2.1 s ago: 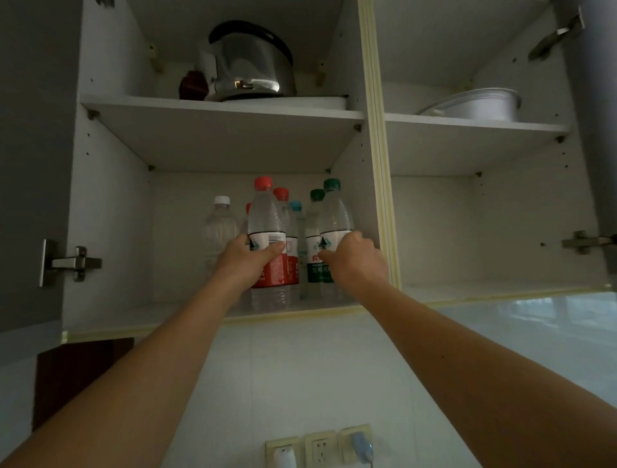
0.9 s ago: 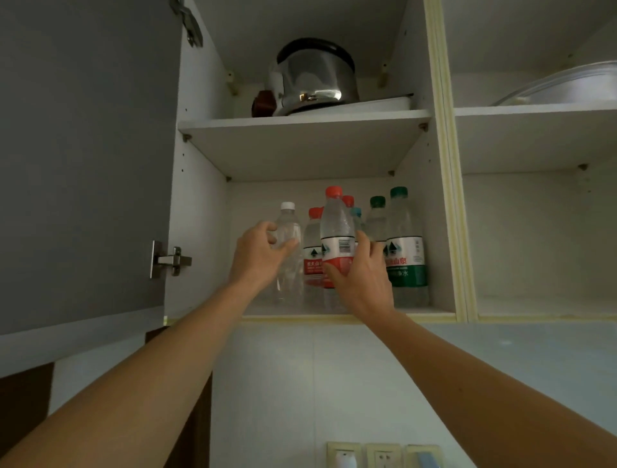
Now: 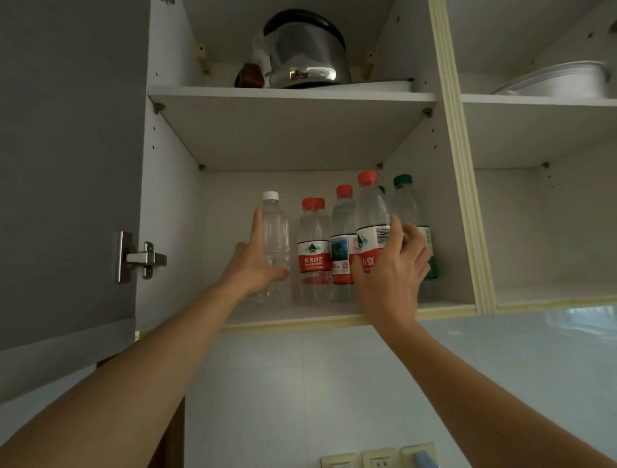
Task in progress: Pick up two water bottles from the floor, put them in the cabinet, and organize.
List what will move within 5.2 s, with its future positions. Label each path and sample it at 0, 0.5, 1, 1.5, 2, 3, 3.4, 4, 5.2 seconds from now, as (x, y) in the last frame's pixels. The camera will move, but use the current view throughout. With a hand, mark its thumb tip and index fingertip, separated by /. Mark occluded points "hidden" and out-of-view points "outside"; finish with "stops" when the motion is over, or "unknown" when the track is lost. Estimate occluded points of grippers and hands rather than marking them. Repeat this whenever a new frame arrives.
red-capped water bottle with red and white label: (374, 241) (374, 238) (371, 237) (361, 237) (299, 241) (240, 252) (239, 254) (238, 246) (238, 246)
white-capped clear bottle: (273, 248) (232, 250) (220, 257) (218, 258) (212, 249) stops
short red-capped water bottle: (312, 253) (312, 253) (312, 253) (312, 253) (312, 253) (312, 253) (312, 253) (312, 253) (279, 254)
left hand: (290, 274)/(259, 205) (249, 280)/(226, 213) (237, 280)/(234, 227) (236, 278)/(227, 227) (208, 245)/(197, 228) (213, 254)/(186, 232) (215, 254)/(189, 232) (228, 255)/(202, 232) (296, 260)/(278, 204)
right hand: (357, 257)/(394, 218) (357, 263)/(397, 223) (356, 262)/(392, 226) (342, 266)/(380, 228) (289, 266)/(301, 237) (237, 276)/(246, 268) (233, 276)/(247, 267) (302, 221)/(307, 195) (323, 258)/(349, 231)

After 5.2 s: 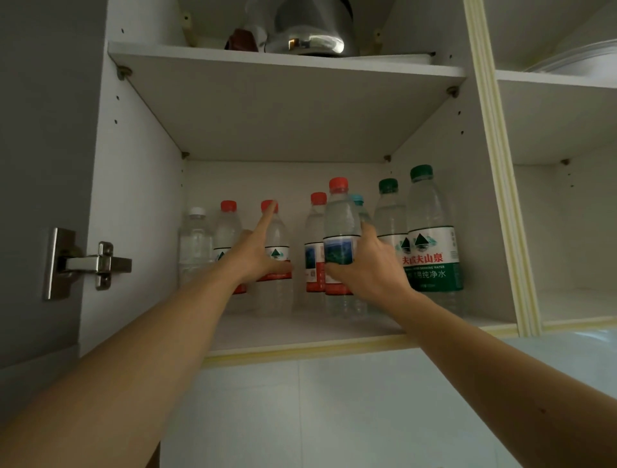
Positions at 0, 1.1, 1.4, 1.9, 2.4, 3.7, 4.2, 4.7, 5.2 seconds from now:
short red-capped water bottle: (274, 258) (261, 256) (259, 258) (254, 261) (259, 258) (258, 261) (287, 240) stops
red-capped bottle with landscape label: (342, 249) (299, 251) (291, 253) (288, 257) (288, 256) (287, 257) (297, 256) stops
green-capped water bottle: (392, 239) (392, 239) (392, 239) (392, 239) (392, 239) (392, 239) (392, 239) (392, 239) (405, 244)
left hand: (294, 265)/(272, 199) (284, 289)/(264, 208) (274, 293)/(265, 216) (263, 298)/(261, 220) (263, 298)/(260, 217) (270, 281)/(259, 222) (311, 236)/(296, 207) (427, 156)/(403, 159) (437, 155)/(427, 179)
right hand: (326, 263)/(356, 231) (285, 269)/(314, 243) (286, 270)/(300, 259) (289, 277)/(301, 221) (293, 297)/(284, 215) (295, 271)/(291, 215) (384, 265)/(409, 219) (412, 261)/(448, 224) (424, 255)/(451, 226)

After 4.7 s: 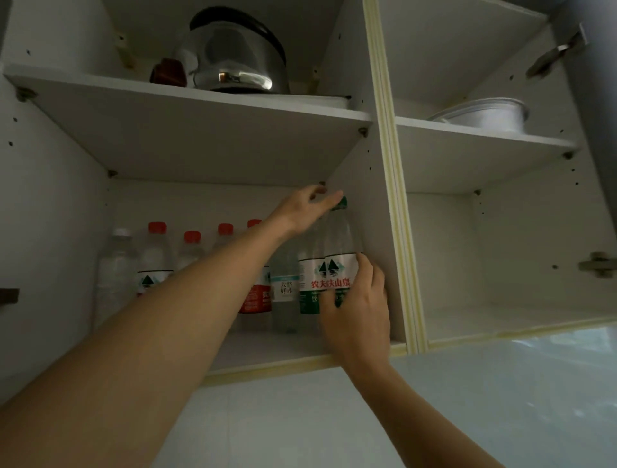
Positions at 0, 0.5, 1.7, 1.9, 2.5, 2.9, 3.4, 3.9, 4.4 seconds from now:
green-capped water bottle: (340, 265) (348, 264) (173, 277) (173, 277) (176, 279) (175, 272) stops
red-capped bottle with landscape label: (225, 241) (225, 241) (225, 241) (225, 241) (225, 241) (225, 241) (223, 276) stops
green-capped water bottle: (310, 270) (318, 269) (107, 291) (104, 292) (100, 280) stops
left hand: (342, 189)/(328, 188) (352, 188)/(348, 208) (176, 192)/(144, 217) (175, 196)/(142, 211) (210, 204)/(168, 211) (236, 218)/(203, 181) (251, 298)/(256, 231) (267, 304)/(268, 241) (266, 308)/(257, 238)
right hand: (326, 286)/(358, 252) (335, 281)/(359, 253) (316, 286)/(329, 255) (307, 290)/(325, 257) (302, 291)/(318, 261) (290, 293)/(303, 264) (277, 289)/(292, 261) (282, 288)/(296, 261) (285, 289)/(300, 263)

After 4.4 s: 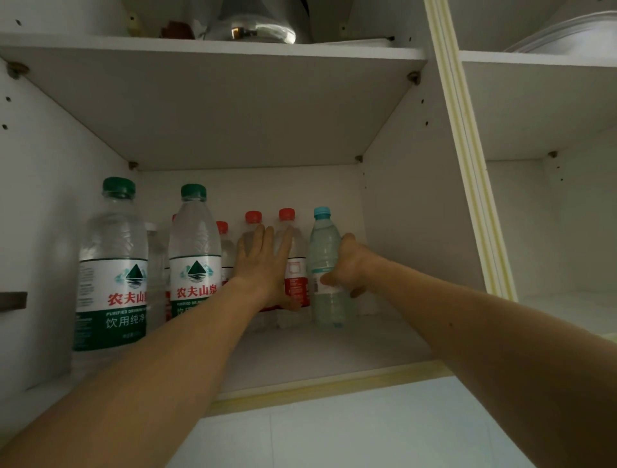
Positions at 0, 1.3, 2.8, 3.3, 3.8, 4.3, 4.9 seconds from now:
green-capped water bottle: (195, 262) (195, 262) (326, 262) (362, 260) (358, 262) (350, 264) (350, 263)
left hand: (302, 303)/(287, 223) (319, 253)/(287, 192) (198, 280)/(172, 250) (253, 278)/(224, 253) (252, 282)/(227, 262) (250, 283)/(228, 266) (251, 280)/(231, 275)
right hand: (322, 281)/(337, 251) (318, 280)/(337, 246) (310, 273)/(333, 245) (348, 271)/(376, 223) (366, 313)/(334, 221) (357, 310)/(330, 224) (351, 301)/(340, 226)

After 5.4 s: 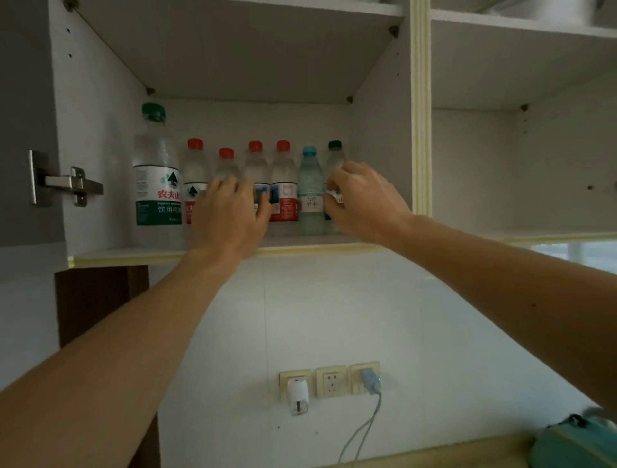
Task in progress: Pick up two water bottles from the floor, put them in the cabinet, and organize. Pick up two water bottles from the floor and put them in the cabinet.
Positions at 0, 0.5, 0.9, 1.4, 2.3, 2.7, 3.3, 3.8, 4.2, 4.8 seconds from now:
left hand: (262, 190)/(248, 199) (322, 306)/(322, 367) outside unknown
right hand: (323, 191)/(327, 189) (399, 322)/(429, 373) outside unknown

